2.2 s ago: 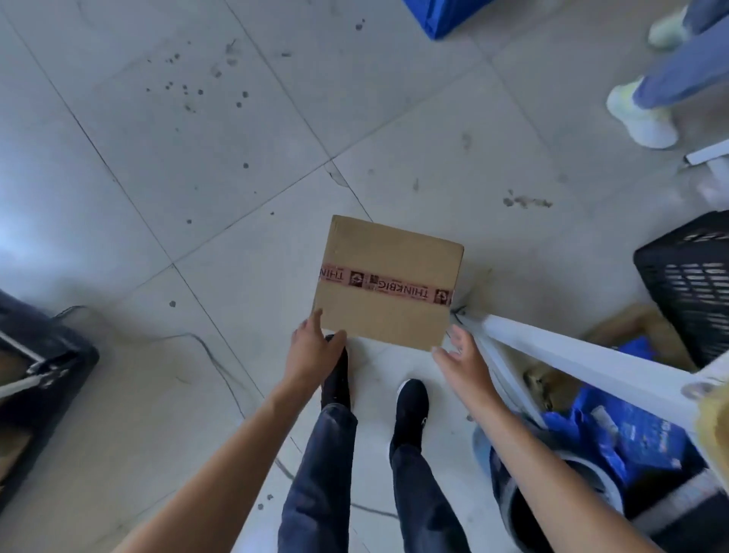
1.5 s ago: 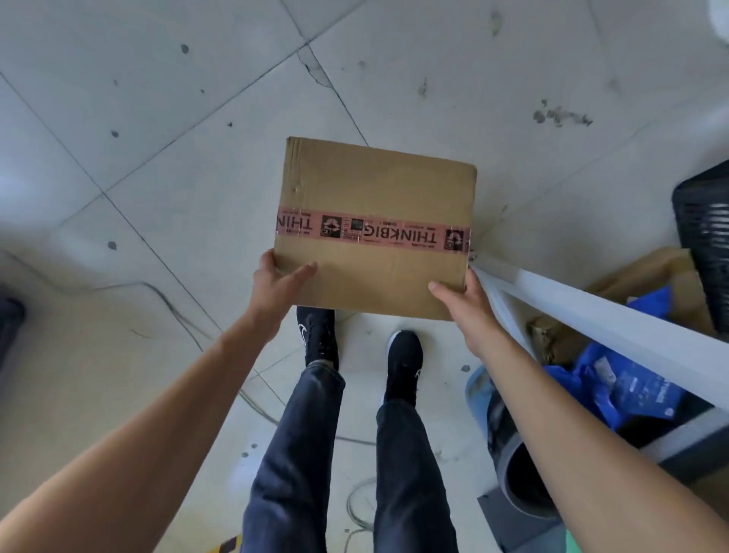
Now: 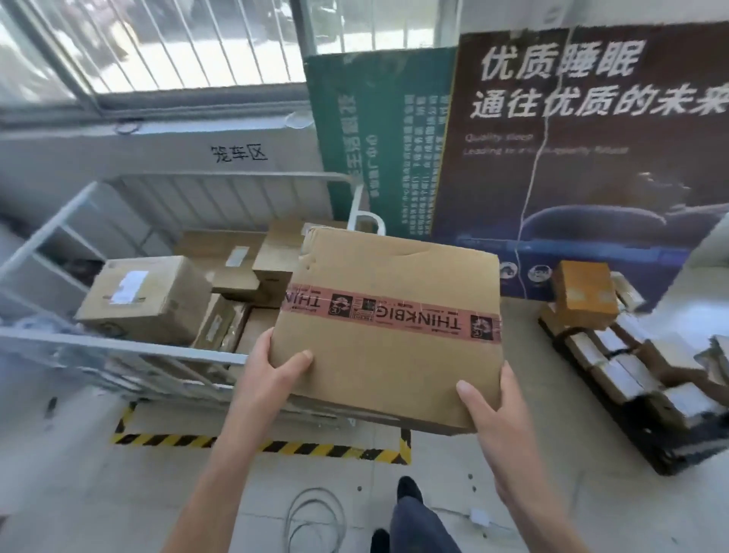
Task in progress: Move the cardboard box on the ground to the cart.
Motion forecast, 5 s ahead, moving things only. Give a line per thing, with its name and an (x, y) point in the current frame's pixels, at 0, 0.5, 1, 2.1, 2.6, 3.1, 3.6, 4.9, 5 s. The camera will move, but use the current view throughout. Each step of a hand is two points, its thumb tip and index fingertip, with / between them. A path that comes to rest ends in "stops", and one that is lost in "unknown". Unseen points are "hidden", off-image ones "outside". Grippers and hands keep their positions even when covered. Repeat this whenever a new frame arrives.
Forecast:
cardboard box with red THINKBIG tape: (390, 326) (193, 291) (33, 290) (49, 221) (47, 226) outside (38, 225) (142, 217) (174, 234)
left hand: (310, 350)/(286, 327) (116, 350)/(103, 355) outside (1, 241)/(6, 239) outside/(6, 243) outside (13, 206)/(29, 199) (116, 205)/(118, 190) (149, 221)/(154, 214)
right hand: (460, 380)/(481, 353) (272, 299)/(290, 271) (127, 294)/(143, 265) (82, 232)/(105, 220) (66, 242)/(92, 233) (1, 233)/(28, 214) (52, 211)/(82, 198) (171, 223)/(204, 199) (202, 243)/(229, 215)

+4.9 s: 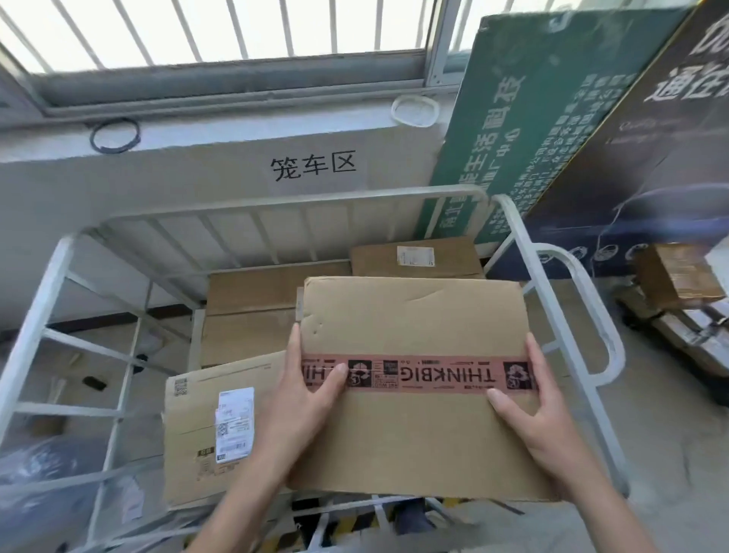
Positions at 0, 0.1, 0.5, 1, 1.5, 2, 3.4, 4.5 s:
cardboard box with red THINKBIG tape: (419, 385) (444, 392) (433, 404) (417, 384) (455, 372) (465, 369) stops
SF cardboard box with white shipping label: (226, 428) (226, 428) (226, 428) (226, 428) (226, 428) (226, 428) (254, 430) (313, 393)
left hand: (344, 366)/(296, 319) (383, 368)/(338, 334) (399, 382)/(369, 372) (396, 368)/(370, 359) (433, 357)/(404, 349) (436, 358)/(406, 347) (211, 436)/(188, 434) (282, 406)/(261, 398)
right hand: (486, 390)/(530, 332) (505, 395)/(545, 341) (474, 393)/(494, 356) (455, 374)/(471, 345) (492, 365)/(495, 346) (469, 383)/(471, 356) (285, 387)/(313, 361) (357, 354)/(376, 330)

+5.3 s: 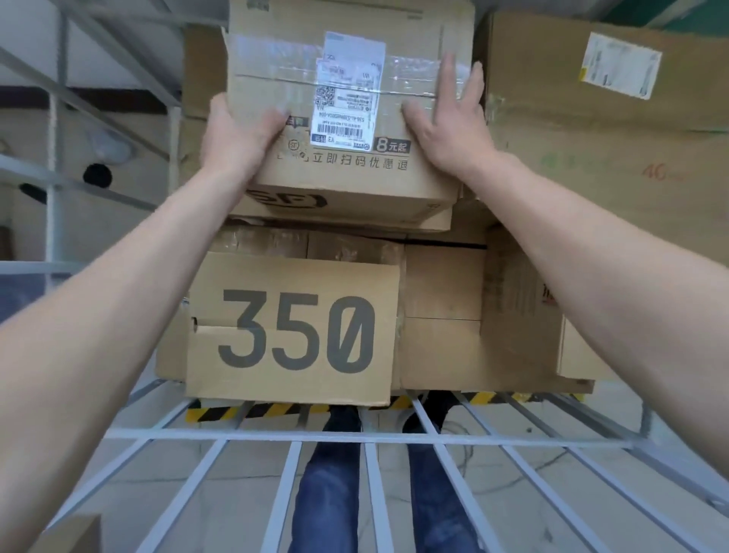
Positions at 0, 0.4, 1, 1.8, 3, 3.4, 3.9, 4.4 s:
SF cardboard box with white shipping label: (347, 105) (352, 124) stops
350 BOOST shoebox: (294, 328) (291, 325) (293, 303) (327, 291) (452, 301) (464, 306) (482, 306) (496, 320)
left hand: (286, 100)/(246, 94) (250, 352)/(223, 371) (250, 362)/(242, 356) (291, 333)/(253, 369) (499, 329)/(473, 297) (508, 337)/(490, 315) (501, 334)/(489, 311) (443, 313)/(408, 301)
right hand: (406, 104)/(449, 56) (313, 297)/(315, 255) (331, 332)/(341, 284) (317, 341)/(316, 278) (526, 345)/(542, 315) (461, 401)/(505, 344) (462, 390)/(508, 342) (483, 379)/(526, 334)

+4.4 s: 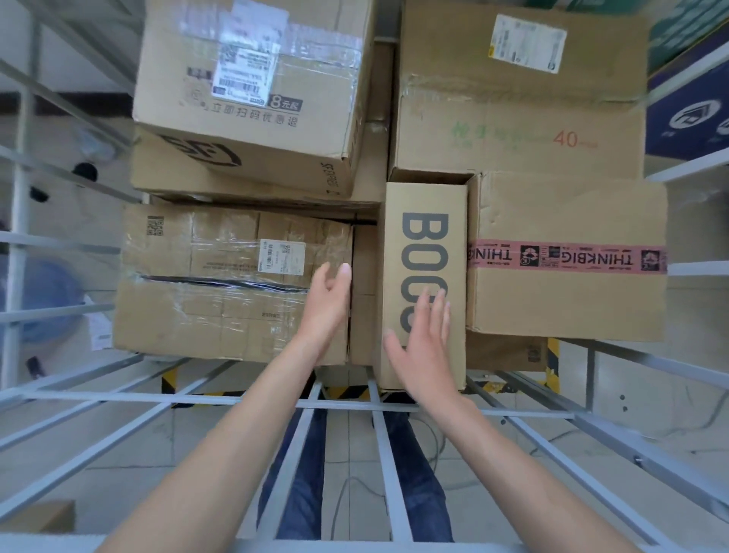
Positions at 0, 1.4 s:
SF cardboard box with white shipping label: (253, 89) (291, 262)
left hand: (348, 264)/(328, 260) (225, 295)/(200, 274)
right hand: (388, 327)/(429, 284) (314, 312)/(356, 272)

